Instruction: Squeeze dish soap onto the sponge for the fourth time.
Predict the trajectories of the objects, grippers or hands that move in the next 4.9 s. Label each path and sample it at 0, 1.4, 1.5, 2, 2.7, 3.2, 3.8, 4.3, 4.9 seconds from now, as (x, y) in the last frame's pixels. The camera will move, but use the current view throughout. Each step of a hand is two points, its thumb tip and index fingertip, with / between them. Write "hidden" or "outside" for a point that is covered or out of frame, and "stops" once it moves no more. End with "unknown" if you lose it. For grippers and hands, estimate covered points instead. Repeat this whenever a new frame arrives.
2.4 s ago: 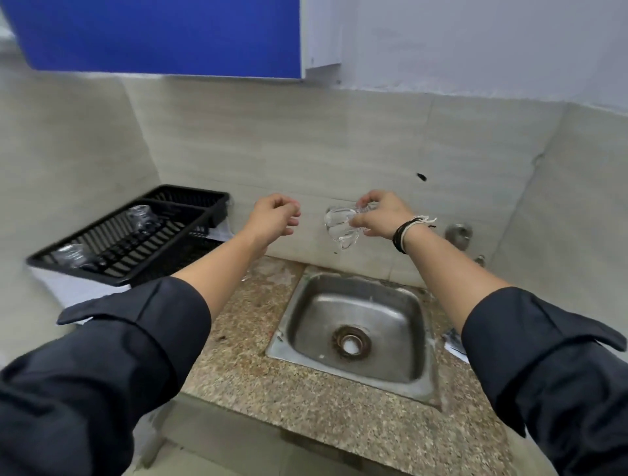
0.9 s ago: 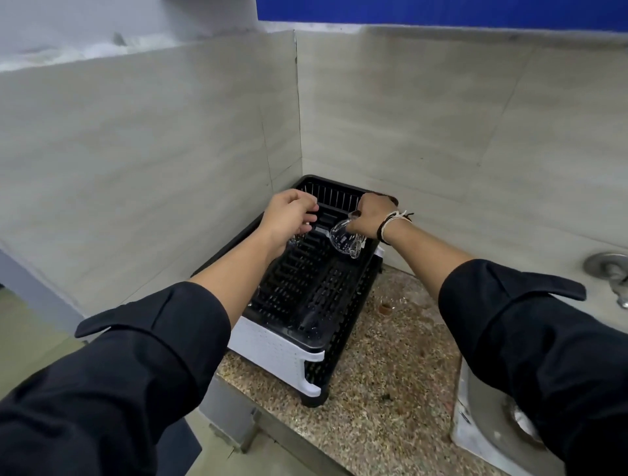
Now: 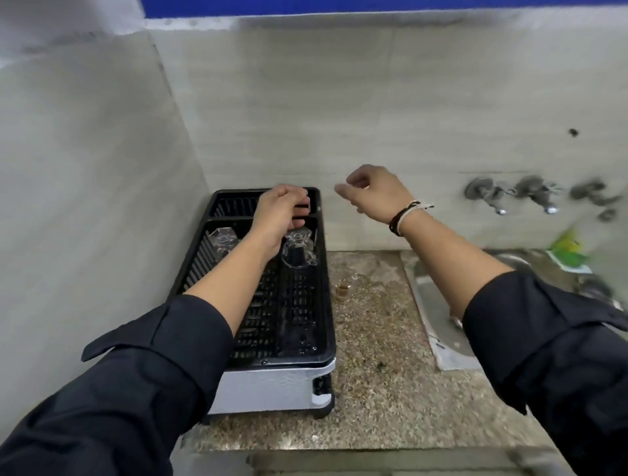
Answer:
dark scrub sponge: hidden (595, 293) (595, 291) (572, 249) (548, 234) (536, 233) (536, 230) (551, 238) (549, 235)
chrome tap handle: (546, 190) (546, 190) (546, 190) (548, 190) (550, 184) (551, 184) (554, 184) stops
left hand: (301, 194)/(306, 195) (558, 261)/(557, 262) (553, 257)/(553, 258) (562, 201)/(566, 184) (577, 180)/(562, 184) (570, 180)/(561, 183) stops
right hand: (336, 185)/(347, 186) (610, 294)/outside (609, 294)/outside (567, 253)/(576, 252) (548, 242)/(547, 234) (540, 242)/(539, 230) (539, 240)/(537, 227) (555, 250)/(557, 237) (554, 245)/(555, 232)

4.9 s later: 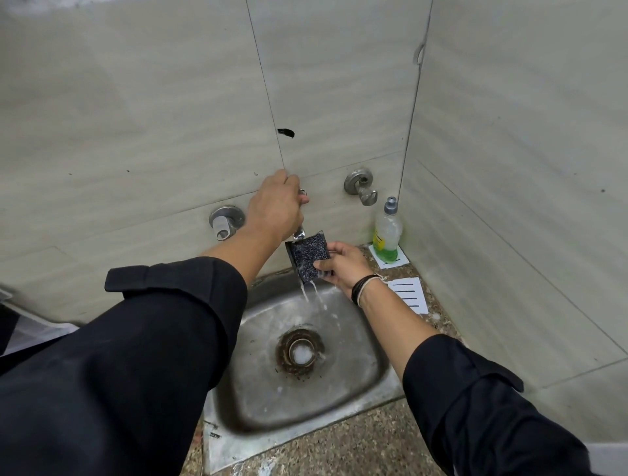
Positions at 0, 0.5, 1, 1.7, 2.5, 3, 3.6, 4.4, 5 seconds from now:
dark scrub sponge: (308, 258) (289, 256) (282, 261) (313, 267) (309, 285) (306, 303) (306, 329) (309, 296) (284, 322)
green dish soap bottle: (388, 231) (388, 231) (388, 231) (388, 231) (390, 224) (372, 258) (389, 265) (398, 242) (388, 233)
chrome tap handle: (297, 195) (298, 196) (297, 196) (285, 207) stops
left hand: (296, 193)/(293, 191) (298, 193)/(293, 191) (299, 193)/(293, 190) (284, 243)/(285, 211) (301, 285)/(306, 284) (296, 307)/(301, 304) (290, 336)/(299, 331) (296, 305)/(305, 299) (272, 335)/(278, 328)
right hand: (315, 270)/(316, 252) (295, 245)/(298, 244) (286, 252)/(292, 246) (319, 268)/(326, 264) (372, 237)/(394, 233) (375, 277)/(375, 243) (382, 301)/(352, 274) (390, 244)/(407, 233) (338, 281)/(347, 290)

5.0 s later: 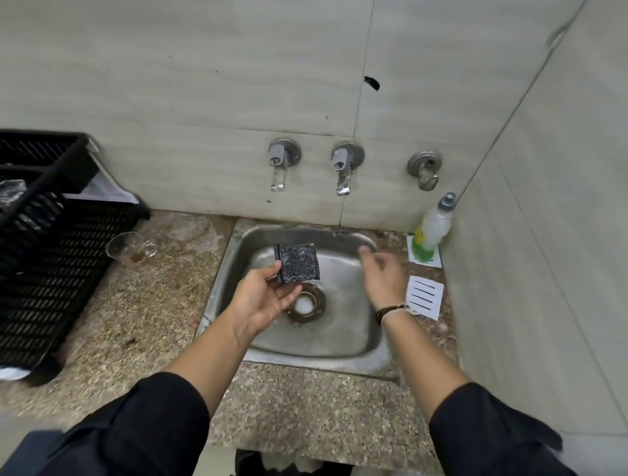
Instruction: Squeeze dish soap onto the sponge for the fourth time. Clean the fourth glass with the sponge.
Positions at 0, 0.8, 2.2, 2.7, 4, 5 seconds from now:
dark scrub sponge: (297, 263) (179, 265) (330, 280) (293, 259) (255, 246) (260, 264)
clear glass mug: (130, 248) (130, 248) (269, 242) (281, 251) (245, 245) (255, 260)
left hand: (283, 268)/(290, 265) (159, 264)/(149, 250) (262, 262)/(257, 260) (275, 270)/(263, 287) (243, 263)/(243, 277) (247, 273)/(236, 287)
right hand: (361, 248)/(366, 262) (184, 277)/(185, 274) (336, 285)/(337, 281) (304, 276)/(290, 262) (267, 265)/(257, 260) (251, 286)/(249, 270)

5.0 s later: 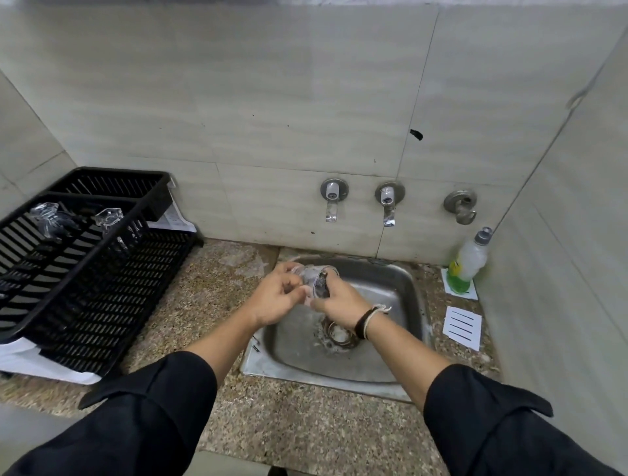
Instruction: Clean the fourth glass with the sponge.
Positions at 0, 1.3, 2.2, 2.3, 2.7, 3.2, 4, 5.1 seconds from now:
dark scrub sponge: (321, 284) (295, 278) (293, 294) (293, 296) (292, 303) (303, 282) (292, 274) (304, 260)
clear glass mug: (314, 281) (295, 274) (301, 283) (301, 292) (292, 305) (289, 303) (288, 281) (280, 265)
left hand: (308, 291)/(300, 303) (286, 281)/(277, 295) (290, 290)/(283, 301) (291, 292)/(285, 304) (287, 296)/(280, 311) (277, 285)/(276, 302) (300, 293)/(280, 264) (272, 271)/(262, 253)
right hand: (312, 302)/(311, 289) (280, 279)/(277, 277) (297, 315)/(286, 297) (290, 316)/(280, 296) (278, 315)/(273, 309) (300, 299)/(297, 265) (298, 286)/(293, 275) (293, 277)/(291, 265)

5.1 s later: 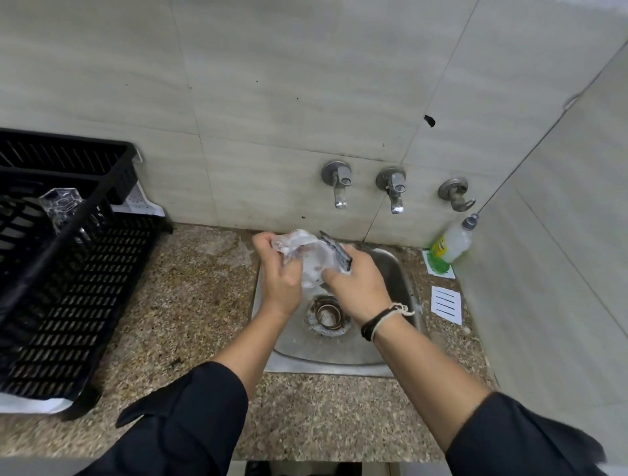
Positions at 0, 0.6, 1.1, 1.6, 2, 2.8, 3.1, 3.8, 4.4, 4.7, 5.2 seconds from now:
dark scrub sponge: (336, 251) (357, 245) (360, 245) (364, 236) (357, 240) (357, 245) (363, 244) (382, 250) (360, 244) (369, 236) (357, 249)
clear glass mug: (306, 257) (336, 256) (330, 249) (334, 243) (345, 248) (334, 258) (340, 260) (324, 239) (330, 236) (353, 239) (328, 237)
left hand: (297, 265)/(284, 244) (338, 266)/(319, 239) (317, 252)/(323, 233) (338, 256)/(335, 245) (343, 254)/(342, 227) (327, 262)/(323, 237) (332, 264)/(332, 240) (323, 251)/(323, 242) (342, 252)/(353, 244) (349, 251)/(351, 227) (336, 254)/(343, 238)
right hand: (325, 271)/(320, 257) (354, 263)/(350, 260) (357, 268)/(350, 260) (352, 250)/(352, 246) (366, 255)/(358, 238) (363, 254)/(349, 238) (373, 246)/(358, 239) (348, 254)/(374, 239) (348, 250)/(355, 236) (369, 248)/(361, 232) (349, 256)/(353, 243)

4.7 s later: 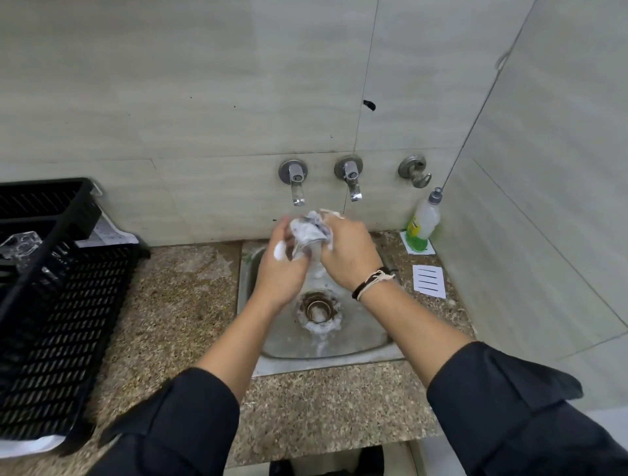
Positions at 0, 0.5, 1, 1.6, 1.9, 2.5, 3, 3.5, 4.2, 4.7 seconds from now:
dark scrub sponge: (320, 229) (310, 243) (329, 222) (337, 222) (335, 227) (335, 227) (332, 226) (330, 225) (334, 230) (339, 228)
clear glass mug: (307, 235) (282, 236) (313, 230) (314, 233) (311, 235) (306, 235) (299, 237) (301, 235) (299, 237) (299, 229)
left hand: (305, 247)/(304, 223) (293, 252)/(296, 235) (306, 240)/(279, 224) (303, 248)/(305, 231) (304, 249)/(306, 235) (312, 250)/(310, 240) (308, 249)/(313, 237) (299, 241)/(300, 232) (297, 231)/(304, 229) (305, 229)/(312, 230)
right hand: (320, 241)/(312, 226) (302, 252)/(307, 239) (324, 236)/(318, 232) (319, 236)/(319, 229) (322, 242)/(320, 231) (309, 225)/(317, 235) (318, 198)/(318, 233) (325, 204)/(330, 226) (330, 220)/(326, 228) (329, 220)/(328, 234)

